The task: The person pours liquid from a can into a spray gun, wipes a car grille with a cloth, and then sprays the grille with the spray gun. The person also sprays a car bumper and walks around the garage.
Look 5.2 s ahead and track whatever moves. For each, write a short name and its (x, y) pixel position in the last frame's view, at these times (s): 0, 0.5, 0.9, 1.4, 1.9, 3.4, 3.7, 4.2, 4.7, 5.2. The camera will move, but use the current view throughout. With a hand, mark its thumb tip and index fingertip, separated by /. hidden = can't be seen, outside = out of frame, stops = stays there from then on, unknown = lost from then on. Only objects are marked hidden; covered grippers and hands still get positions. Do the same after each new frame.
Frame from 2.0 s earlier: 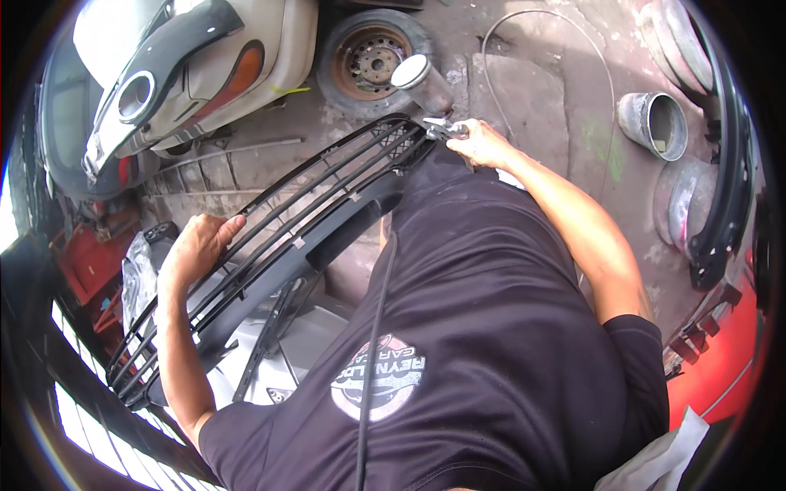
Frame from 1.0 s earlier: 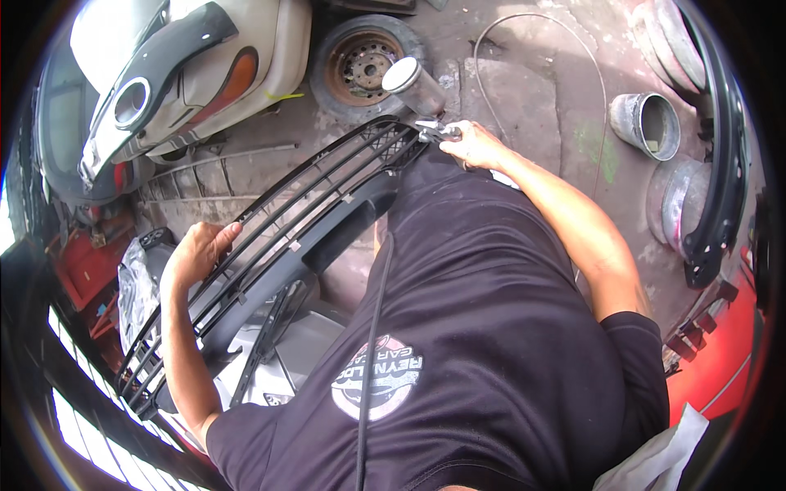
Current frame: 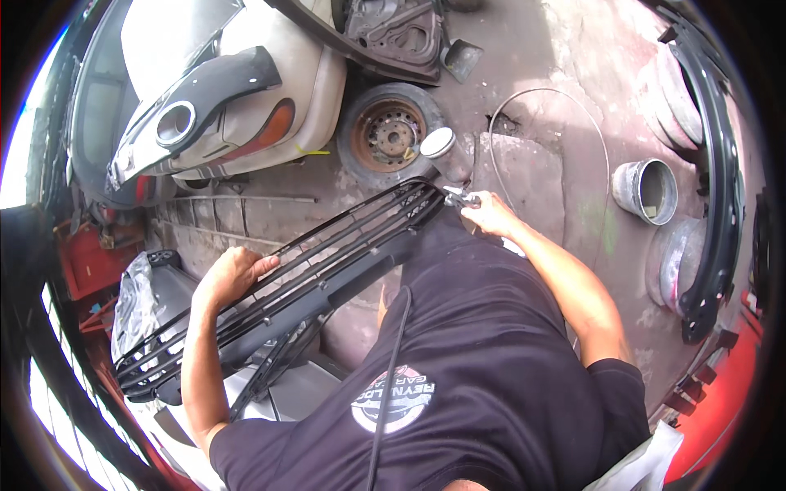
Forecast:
black car grille: (292, 276) (314, 273) (312, 270) (327, 268) (360, 253) (351, 241) (342, 241) (338, 242) (310, 247) (331, 234)
metal spray gun with cup: (452, 174) (458, 164) (461, 161) (474, 155) (496, 150) (460, 173) (459, 172) (454, 168) stops
left hand: (278, 258)/(258, 272) (279, 257)/(258, 270) (291, 255)/(271, 264) (334, 261)/(315, 257) (343, 272)/(334, 257) (362, 273)/(371, 252) (358, 275)/(366, 252) (357, 274)/(363, 254) (359, 274)/(364, 252) (361, 266)/(365, 250)
right hand: (464, 211)/(468, 206) (466, 203)/(470, 195) (471, 200)/(475, 193) (481, 192)/(485, 189) (494, 188)/(499, 190) (473, 216)/(478, 210) (478, 211)/(482, 200) (468, 208)/(476, 193) (473, 204)/(480, 199) (466, 206)/(472, 203)

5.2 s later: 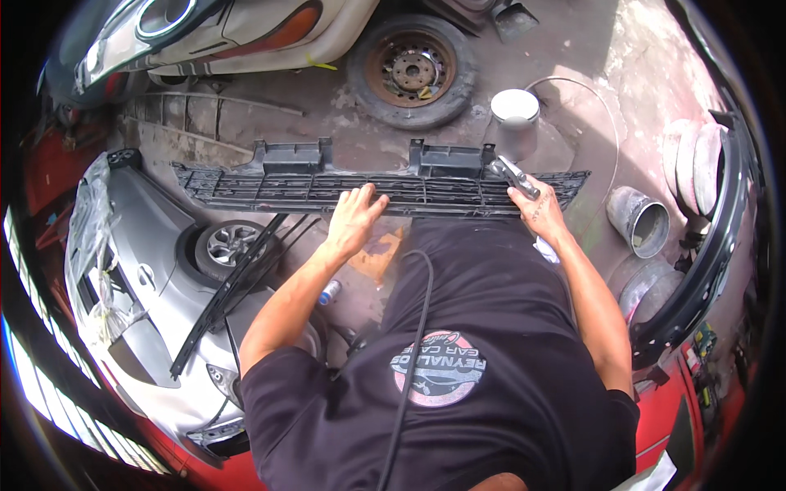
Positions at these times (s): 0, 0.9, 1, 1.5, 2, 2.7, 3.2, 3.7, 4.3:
black car grille: (375, 188) (431, 66) (432, 63) (439, 69) (412, 268) stops
metal spray gun with cup: (513, 142) (508, 138) (516, 145) (521, 173) (550, 173) (596, 250) (566, 301) (499, 323) (443, 341)
white cloth: (651, 475) (651, 475) (651, 475) (651, 475) (651, 475) (651, 475) outside (654, 362) outside
left hand: (374, 215)/(385, 199) (412, 107)/(414, 100) (413, 99)/(415, 91) (419, 103)/(418, 96) (464, 173)/(466, 171) (569, 457)/(592, 467) outside (690, 371)/(676, 378) outside
right hand: (512, 192)/(514, 188) (497, 160)/(504, 150) (500, 162)/(506, 152) (501, 184)/(505, 176) (522, 194)/(533, 188) (549, 252)/(561, 252) (535, 280)/(543, 285) (495, 291)/(489, 287) (449, 314)/(445, 305)

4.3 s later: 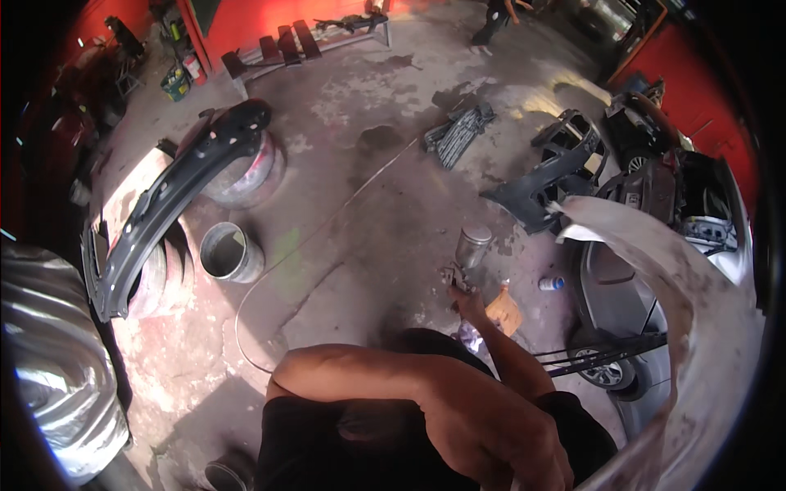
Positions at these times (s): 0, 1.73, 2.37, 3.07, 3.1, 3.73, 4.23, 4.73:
metal spray gun with cup: (467, 260) (461, 325) (475, 377) (469, 396) (467, 397) (460, 370) (455, 372) (450, 385)
white cloth: (688, 319) (377, 292) (420, 278) (460, 203) (459, 197) (496, 195) (462, 212) (435, 255)
left hand: outside (348, 198)/(394, 207) (455, 213)/(471, 230) (503, 217)/(496, 263) (497, 222)/(492, 266) (521, 151)/(531, 168) (481, 199)/(487, 217) (475, 252)/(469, 255)
right hand: (451, 291)/(452, 296) (426, 341)/(434, 339) (444, 370)/(443, 372) (440, 381)/(438, 383) (438, 380)/(437, 382) (428, 355)/(423, 358) (425, 355)/(421, 358) (421, 373)/(415, 374)

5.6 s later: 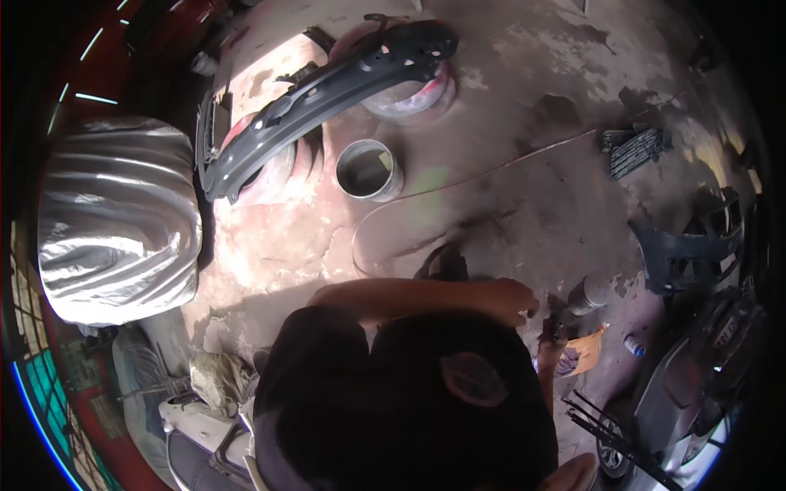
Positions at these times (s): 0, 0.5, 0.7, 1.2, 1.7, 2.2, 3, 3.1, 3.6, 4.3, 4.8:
metal spray gun with cup: (580, 302) (511, 208) (474, 178) (405, 131) (448, 95) (418, 101) (451, 94) (467, 96) (370, 137) (339, 154) (326, 153)
left hand: (522, 327)/(527, 320) (418, 269)/(414, 269) (377, 259)/(378, 259) (357, 252)/(360, 252) (340, 232)/(343, 232) (327, 227)/(330, 229) (331, 258)/(334, 257) (334, 263)/(337, 262) (322, 269)/(327, 269) (313, 274)/(319, 271) (311, 277)/(317, 277)
right hand: (546, 324)/(544, 327) (497, 246)/(499, 238) (463, 218)/(465, 212) (408, 160)/(413, 159) (439, 112)/(442, 117) (412, 126)/(418, 130) (436, 117)/(441, 121) (445, 112)/(451, 114) (366, 165)/(372, 157) (330, 182)/(337, 176) (318, 183)/(324, 180)

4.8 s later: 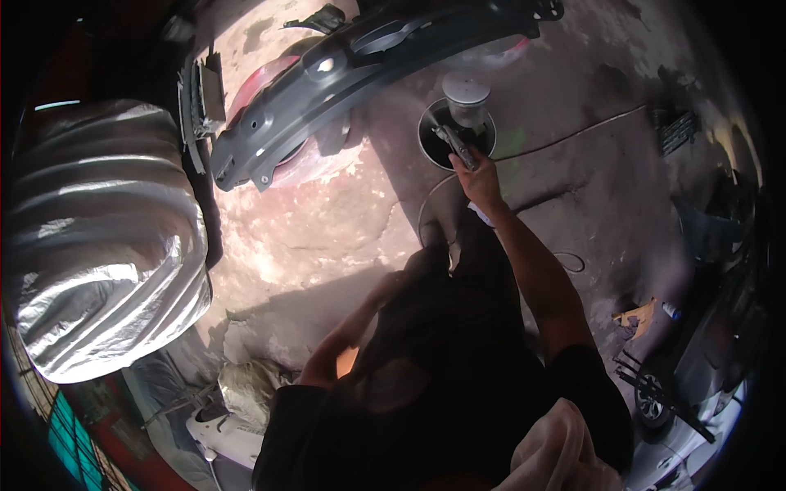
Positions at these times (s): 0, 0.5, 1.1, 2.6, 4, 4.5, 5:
metal spray gun with cup: (463, 114) (384, 124) (267, 213) (219, 234) (541, 170) (515, 293) (526, 314)
left hand: (410, 280)/(412, 276) (408, 292)/(410, 288) (407, 324)/(409, 322) (330, 323)/(335, 318) (349, 276)/(349, 275) (344, 246)/(347, 242) (372, 198)/(378, 193)
right hand: (453, 157)/(457, 152) (386, 172)/(393, 163) (298, 240)/(294, 231) (243, 259)/(243, 248) (500, 194)/(501, 197) (485, 307)/(487, 308) (485, 317)/(496, 312)

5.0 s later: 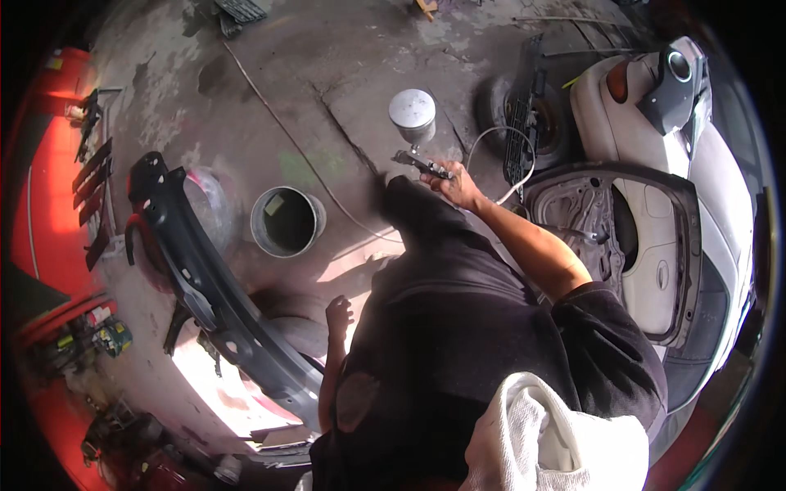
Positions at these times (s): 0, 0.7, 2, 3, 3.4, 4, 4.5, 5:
metal spray gun with cup: (415, 135) outside outside outside outside outside outside outside
long air hose: (325, 187) (325, 187) (418, 17) outside (416, 12) (436, 14) stops
left hand: (347, 297)/(343, 291) outside unknown
right hand: (426, 179)/(422, 167) (340, 33)/(326, 22) (444, 12)/(449, 20) outside (433, 1)/(438, 7) (413, 1)/(418, 4) (388, 0)/(391, 4) outside/(383, 3)

